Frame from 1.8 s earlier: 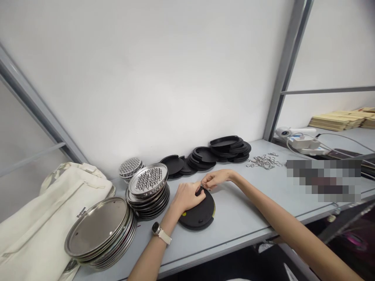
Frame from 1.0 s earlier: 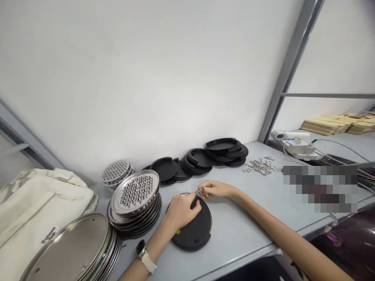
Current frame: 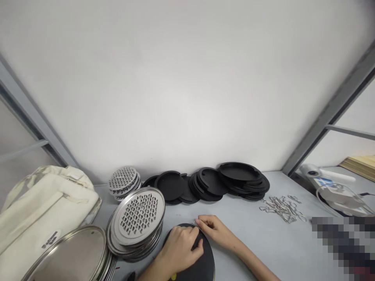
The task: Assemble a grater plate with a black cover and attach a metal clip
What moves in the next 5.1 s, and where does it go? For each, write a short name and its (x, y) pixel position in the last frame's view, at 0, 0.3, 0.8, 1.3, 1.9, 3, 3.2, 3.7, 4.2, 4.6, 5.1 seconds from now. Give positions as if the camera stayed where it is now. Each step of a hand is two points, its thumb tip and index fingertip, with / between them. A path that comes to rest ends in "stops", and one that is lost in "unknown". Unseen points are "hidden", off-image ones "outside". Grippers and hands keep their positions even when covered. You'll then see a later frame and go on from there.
small metal clip: (195, 222) (202, 221) (200, 223) (199, 227) (201, 228) (198, 225) (198, 225) (199, 228) (199, 227) (199, 226) (199, 224)
right hand: (197, 222)/(208, 230) (203, 217)/(206, 226) (203, 222)/(208, 230) (200, 229)/(214, 235) (202, 232)/(214, 239) (199, 225)/(209, 234) (200, 228)/(211, 235) (202, 231)/(207, 237) (201, 229)/(210, 237) (201, 225)/(205, 231) (203, 219)/(205, 227)

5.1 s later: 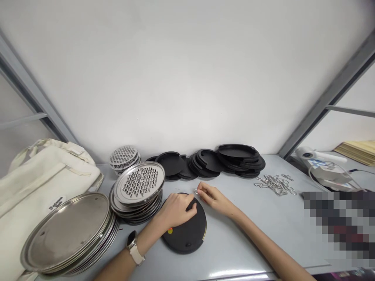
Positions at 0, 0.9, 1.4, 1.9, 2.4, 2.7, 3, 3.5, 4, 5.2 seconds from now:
small metal clip: (196, 192) (194, 194) (194, 194) (194, 195) (194, 196) (194, 195) (195, 195) (196, 196) (198, 198) (204, 199)
right hand: (200, 187)/(202, 195) (195, 195)/(196, 199) (195, 195)/(197, 200) (195, 196)/(195, 201) (196, 196)/(196, 203) (197, 196)/(197, 202) (198, 197)/(198, 199) (199, 199)/(195, 197) (203, 200)/(197, 200) (210, 203)/(204, 198)

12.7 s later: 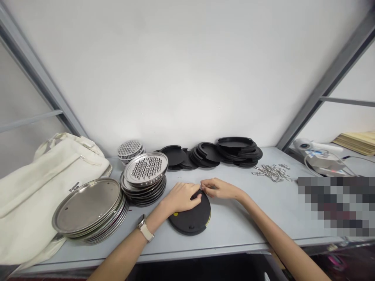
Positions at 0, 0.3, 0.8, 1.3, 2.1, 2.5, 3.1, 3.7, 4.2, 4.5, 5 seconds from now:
left hand: (200, 195)/(195, 195) (199, 196)/(193, 197) (199, 195)/(192, 198) (199, 195)/(193, 197) (199, 196)/(194, 198) (199, 196)/(194, 198) (199, 197)/(194, 198) (199, 196)/(199, 186) (200, 196)/(200, 188) stops

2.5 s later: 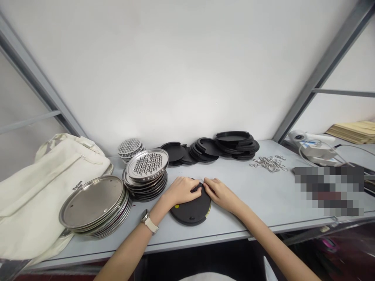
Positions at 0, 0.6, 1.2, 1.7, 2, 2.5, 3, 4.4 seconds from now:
left hand: (200, 189)/(195, 191) (200, 189)/(195, 191) (200, 189)/(199, 179) (201, 189)/(200, 181) (201, 189)/(202, 182) (201, 189)/(199, 183) stops

